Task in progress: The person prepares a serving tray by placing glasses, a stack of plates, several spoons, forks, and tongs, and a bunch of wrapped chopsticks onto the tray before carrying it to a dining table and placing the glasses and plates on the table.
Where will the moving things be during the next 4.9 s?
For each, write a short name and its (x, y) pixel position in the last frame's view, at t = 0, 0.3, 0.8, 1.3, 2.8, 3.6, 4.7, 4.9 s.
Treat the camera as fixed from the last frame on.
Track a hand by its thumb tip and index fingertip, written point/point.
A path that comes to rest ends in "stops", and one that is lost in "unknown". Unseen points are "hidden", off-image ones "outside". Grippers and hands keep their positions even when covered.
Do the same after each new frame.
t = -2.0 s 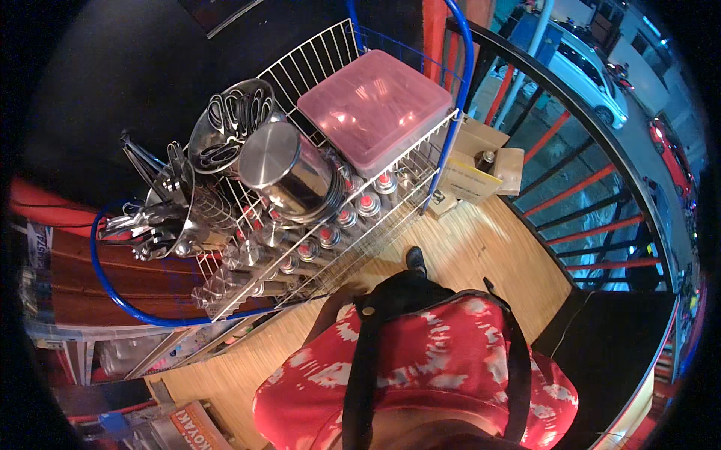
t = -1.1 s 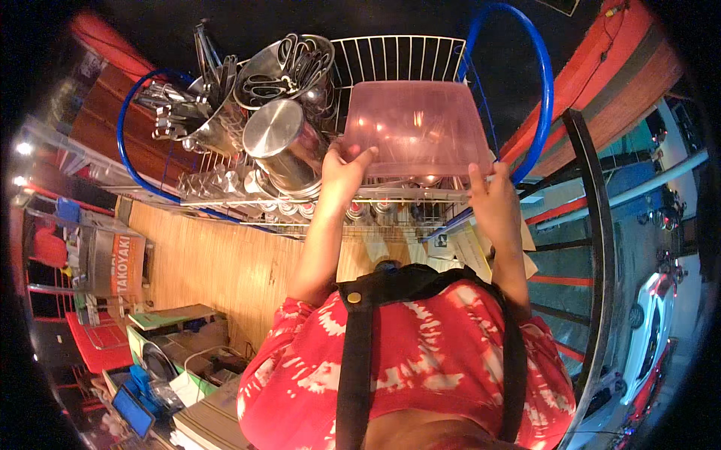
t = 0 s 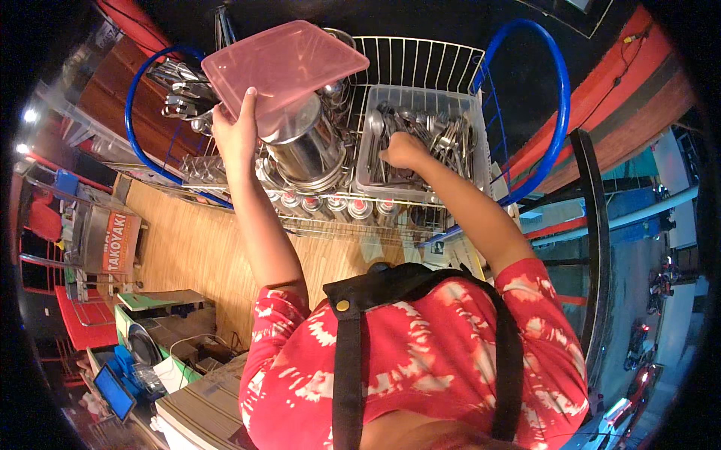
bunch of metal spoons and forks: (381, 133) (373, 127) (420, 83) (442, 73) (361, 63) (324, 65) (387, 66) (388, 64)
left hand: (259, 91)/(236, 100) (256, 95)/(215, 101) (422, 118)/(421, 125) (429, 94)/(430, 89) (368, 81)/(374, 101) (333, 84)/(344, 103) (393, 78)/(399, 75) (403, 76)/(401, 80)
right hand: (379, 157)/(396, 154) (366, 152)/(383, 153) (415, 116)/(410, 116) (440, 101)/(436, 104) (374, 146)/(389, 137) (378, 136)/(390, 140) (405, 96)/(407, 97) (423, 88)/(430, 96)

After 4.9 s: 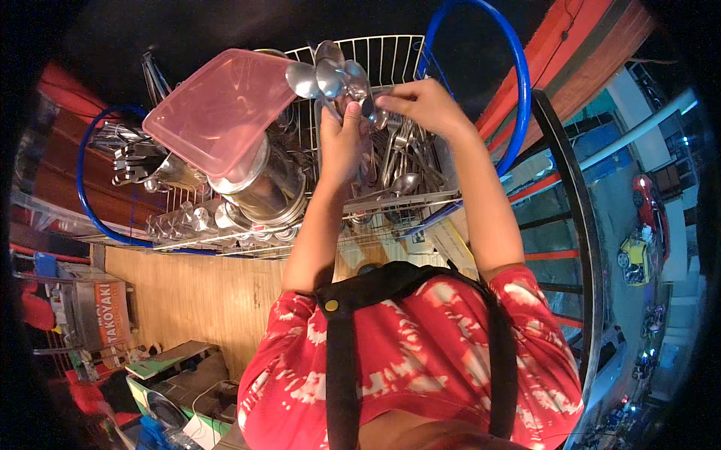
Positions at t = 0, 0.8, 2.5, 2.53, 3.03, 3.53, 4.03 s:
bunch of metal spoons and forks: (337, 90) (326, 95) (327, 91) (327, 91) (323, 96) (338, 91) (322, 99)
left hand: (356, 97)/(355, 100) (359, 103)/(360, 114) (350, 93)/(353, 107) (350, 93)/(353, 107) (350, 98)/(354, 109) (362, 94)/(365, 100) (346, 99)/(348, 110)
right hand: (381, 103)/(390, 108) (380, 120)/(383, 127) (382, 150)/(398, 146) (381, 150)/(397, 146) (396, 116)/(402, 120) (393, 110)/(401, 108) (388, 164)/(400, 156)

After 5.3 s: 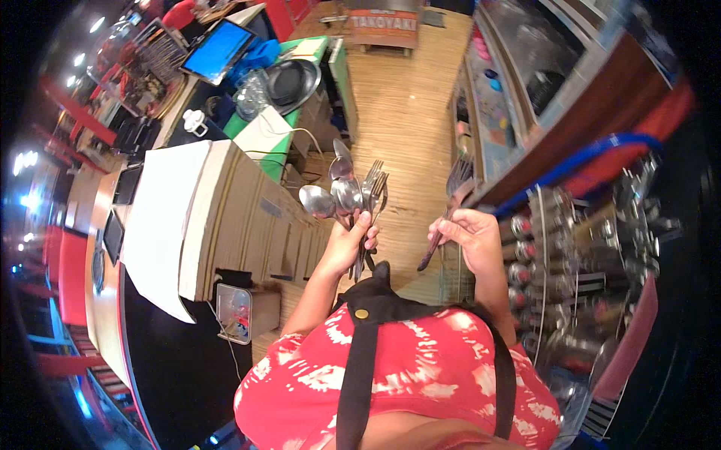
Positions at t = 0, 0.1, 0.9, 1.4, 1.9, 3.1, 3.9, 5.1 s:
pink plastic lid: (632, 340) (632, 340) (632, 340) (632, 340) (632, 340) (632, 340) (632, 340) (625, 80)
bunch of metal spoons and forks: (349, 202) (326, 149) (297, 47) (277, 38) (279, 39) (278, 36) hidden hidden
small bunch of metal forks: (448, 211) (418, 130) (304, 27) (288, 31) (283, 23) (283, 21) hidden hidden
left hand: (370, 210)/(369, 216) (344, 151)/(344, 160) (308, 23)/(310, 27) (282, 26)/(282, 31) (281, 30)/(276, 35) (283, 25)/(268, 27) outside (570, 21)/(576, 17)
right hand: (443, 222)/(441, 223) (418, 142)/(417, 145) (303, 24)/(305, 27) (287, 29)/(291, 30) (285, 20)/(286, 19) (271, 20)/(274, 21) outside (635, 112)/(631, 99)

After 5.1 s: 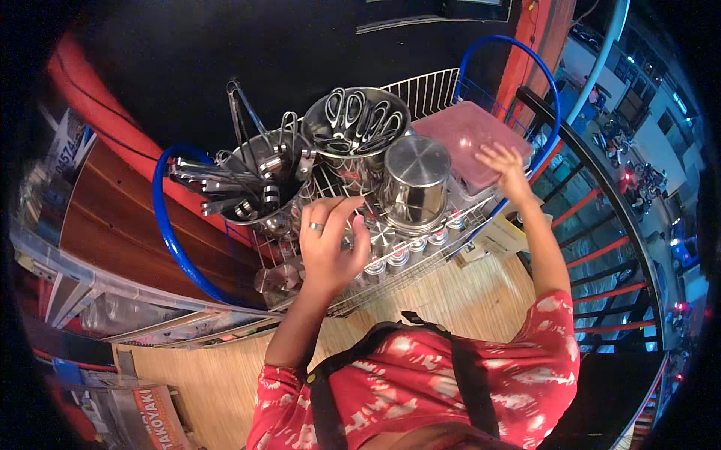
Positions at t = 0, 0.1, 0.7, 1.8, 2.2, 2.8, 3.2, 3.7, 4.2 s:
pink plastic lid: (471, 142) (470, 149) (477, 143) (468, 171) stops
black-handled kitchen scissors: hidden hidden hidden (368, 121) (374, 127) (332, 161) (230, 368) outside outside
steel tongs: hidden hidden hidden hidden (287, 193) (287, 193) (294, 205) (304, 222) hidden
left hand: (357, 220)/(363, 202) (362, 213)/(368, 193) (376, 195)/(382, 176) (360, 216)/(367, 191) (364, 227)/(360, 190) (335, 207)/(303, 135) (237, 349)/(248, 329) outside outside
right hand: (508, 166)/(485, 148) (500, 184)/(476, 165) (503, 169)/(480, 146) (393, 116)/(369, 108) (386, 125)/(378, 110) (418, 178)/(415, 156) (291, 332)/(257, 265) (305, 211)/(295, 194) outside

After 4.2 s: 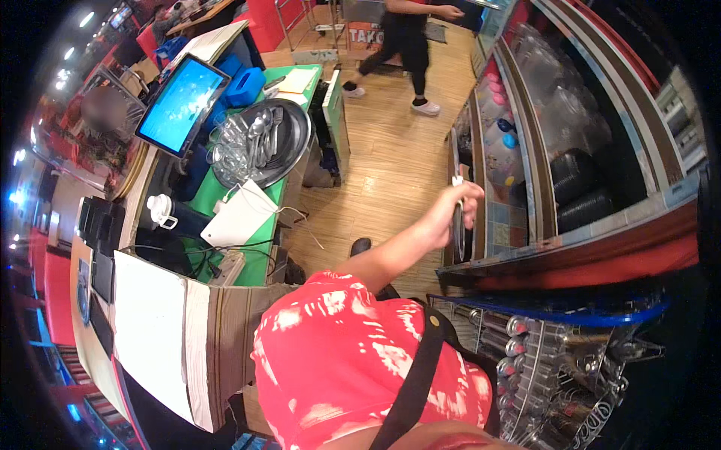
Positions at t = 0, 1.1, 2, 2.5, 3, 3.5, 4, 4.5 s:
black-handled kitchen scissors: (458, 202) (484, 175) (465, 165) (373, 148) (268, 131) (240, 125) (249, 126) (249, 126)
long steel tongs: (646, 299) (646, 299) (647, 295) (592, 207) (408, 72) (255, 32) (248, 101) (260, 128)
left hand: (475, 191)/(480, 193) (535, 189)/(537, 188) (520, 171)/(521, 170) (418, 143)/(420, 137) (263, 127)/(256, 132) (239, 117)/(229, 122) (241, 118)/(229, 113) (275, 172)/(252, 165)

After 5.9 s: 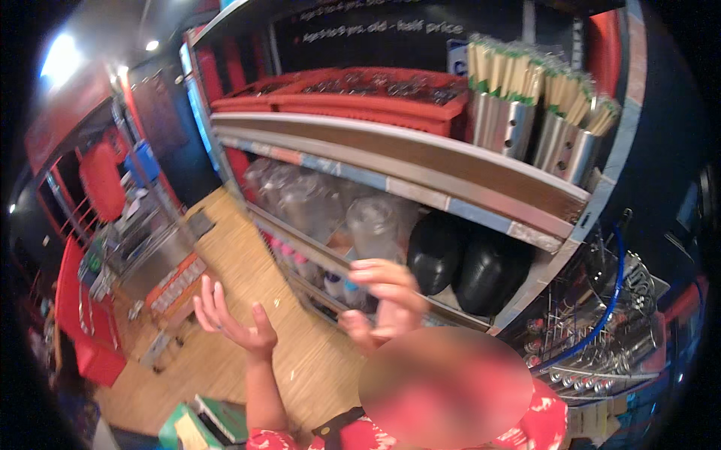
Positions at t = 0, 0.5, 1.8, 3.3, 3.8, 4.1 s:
bunch of wrapped chopsticks: (496, 73) (460, 47) (493, 14) (431, 59) (449, 17) (409, 40)
left hand: (253, 304)/(214, 284) (441, 55)/(435, 55) unknown
right hand: (352, 310)/(375, 286) (469, 61)/(486, 67) outside (516, 12)/(516, 11) outside (528, 77)/(517, 61)

